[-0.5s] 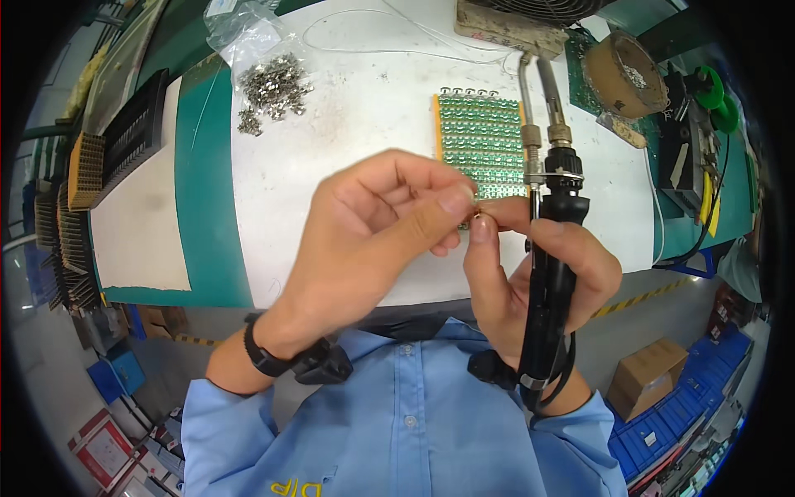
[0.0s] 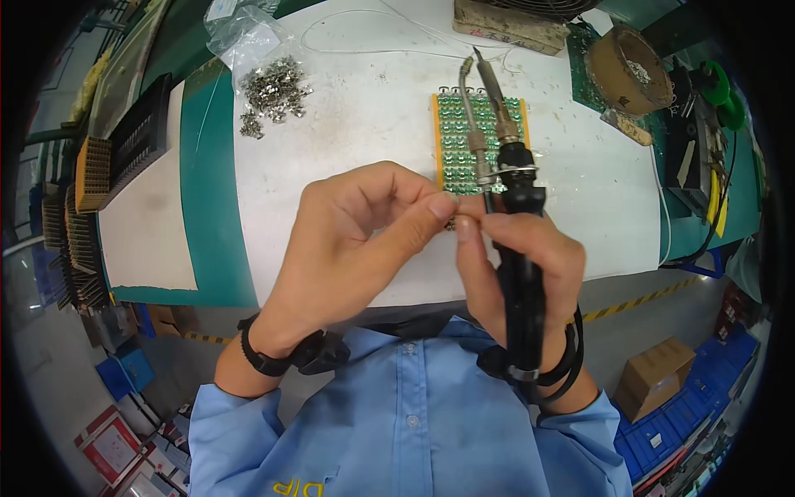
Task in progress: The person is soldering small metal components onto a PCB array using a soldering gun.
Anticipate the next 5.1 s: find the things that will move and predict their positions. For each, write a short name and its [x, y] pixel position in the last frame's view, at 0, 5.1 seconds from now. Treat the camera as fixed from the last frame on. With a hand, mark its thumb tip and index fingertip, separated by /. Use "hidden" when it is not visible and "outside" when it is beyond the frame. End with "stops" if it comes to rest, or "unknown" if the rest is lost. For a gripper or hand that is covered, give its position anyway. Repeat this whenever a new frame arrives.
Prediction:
black soldering gun: [519, 196] [604, 185]
right hand: [456, 241]/[468, 223] [591, 257]/[629, 186]

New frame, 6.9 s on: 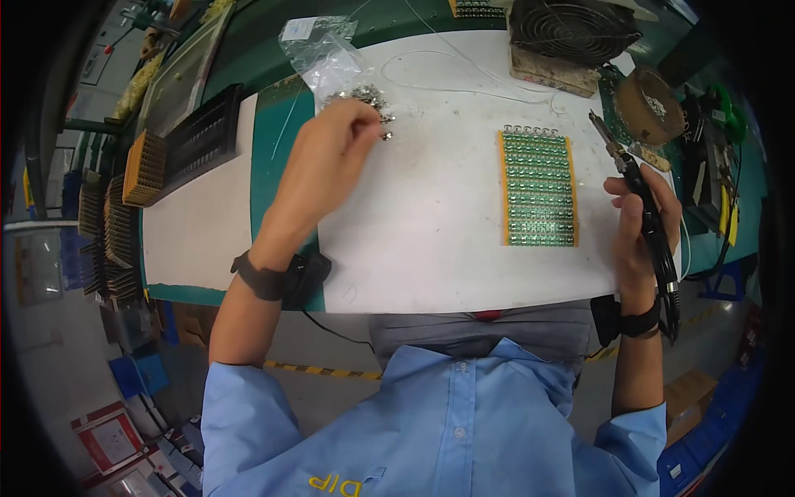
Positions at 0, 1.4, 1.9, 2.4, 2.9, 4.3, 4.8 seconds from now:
black soldering gun: [631, 174] [631, 205] [656, 201] [641, 200] [620, 198] [624, 207] [622, 199]
left hand: [376, 136]/[371, 126] [559, 193]/[554, 188] [567, 128]/[555, 135] [571, 127]/[558, 132] [568, 130]/[547, 138] [552, 155]/[533, 161] [553, 156]/[534, 162]
right hand: [627, 195]/[644, 165] [573, 232]/[620, 213] [669, 247]/[675, 207] [640, 246]/[660, 200] [622, 240]/[636, 207] [617, 258]/[631, 207] [607, 256]/[637, 197]

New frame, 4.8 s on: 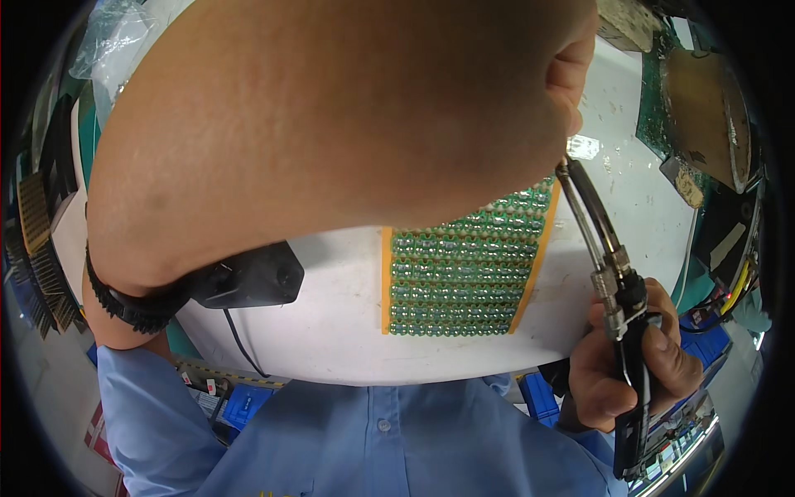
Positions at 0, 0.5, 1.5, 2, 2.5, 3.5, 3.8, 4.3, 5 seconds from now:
black soldering gun: [627, 307] [624, 302] [565, 337] [568, 310] [591, 291] [604, 277] [606, 277] [515, 363] [493, 349]
small metal component: hidden hidden hidden hidden hidden hidden hidden [391, 342] [406, 349]
left hand: [521, 169]/[474, 174] [526, 168]/[483, 171] [548, 124]/[528, 109] [560, 109]/[519, 94] [170, 77]/[185, 61] [231, 104]/[226, 101] [236, 103]/[224, 98] [367, 351]/[374, 325] [371, 353]/[373, 330]
right hand: [555, 389]/[652, 335] [588, 392]/[642, 332] [472, 337]/[513, 363] [479, 322]/[517, 339] [521, 288]/[554, 328] [551, 281]/[578, 284] [552, 284]/[578, 289] [396, 338]/[462, 395] [400, 334]/[427, 387]

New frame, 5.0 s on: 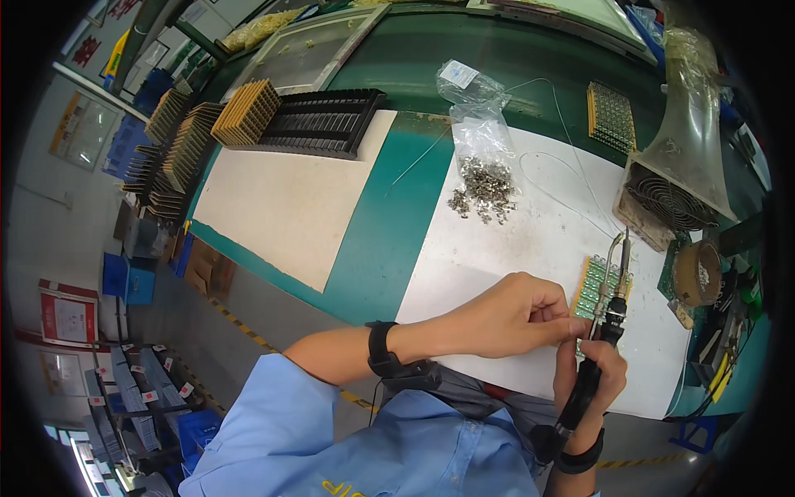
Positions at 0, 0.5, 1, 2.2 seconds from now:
black soldering gun: [611, 326] [624, 337] [638, 349] [656, 337]
small metal component: [579, 333] [583, 339] [592, 339] [597, 261]
left hand: [572, 326]/[559, 333] [571, 339]/[572, 336] [580, 348]/[587, 334] [590, 265]/[583, 261]
right hand: [571, 335]/[586, 346] [574, 344]/[606, 352] [581, 352]/[626, 357] [627, 360]/[648, 340]

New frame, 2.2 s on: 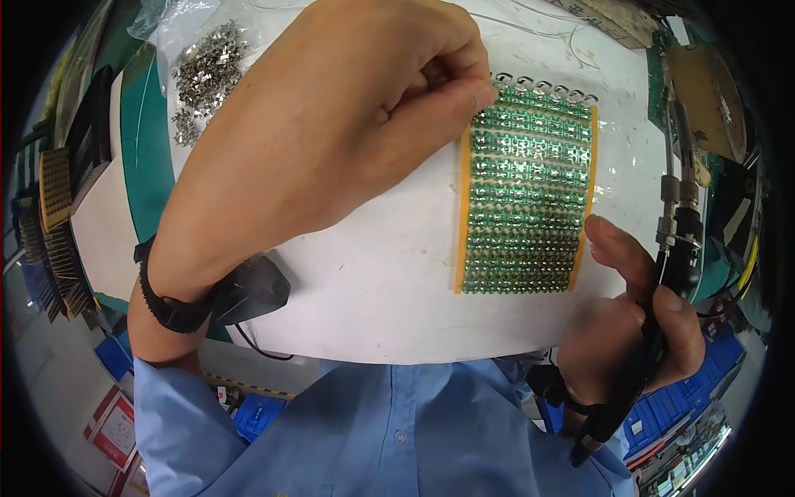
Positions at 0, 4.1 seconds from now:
black soldering gun: [679, 263] [638, 285]
left hand: [481, 98]/[460, 96] [501, 95]/[448, 104]
right hand: [617, 312]/[663, 267] [577, 389]/[674, 310]

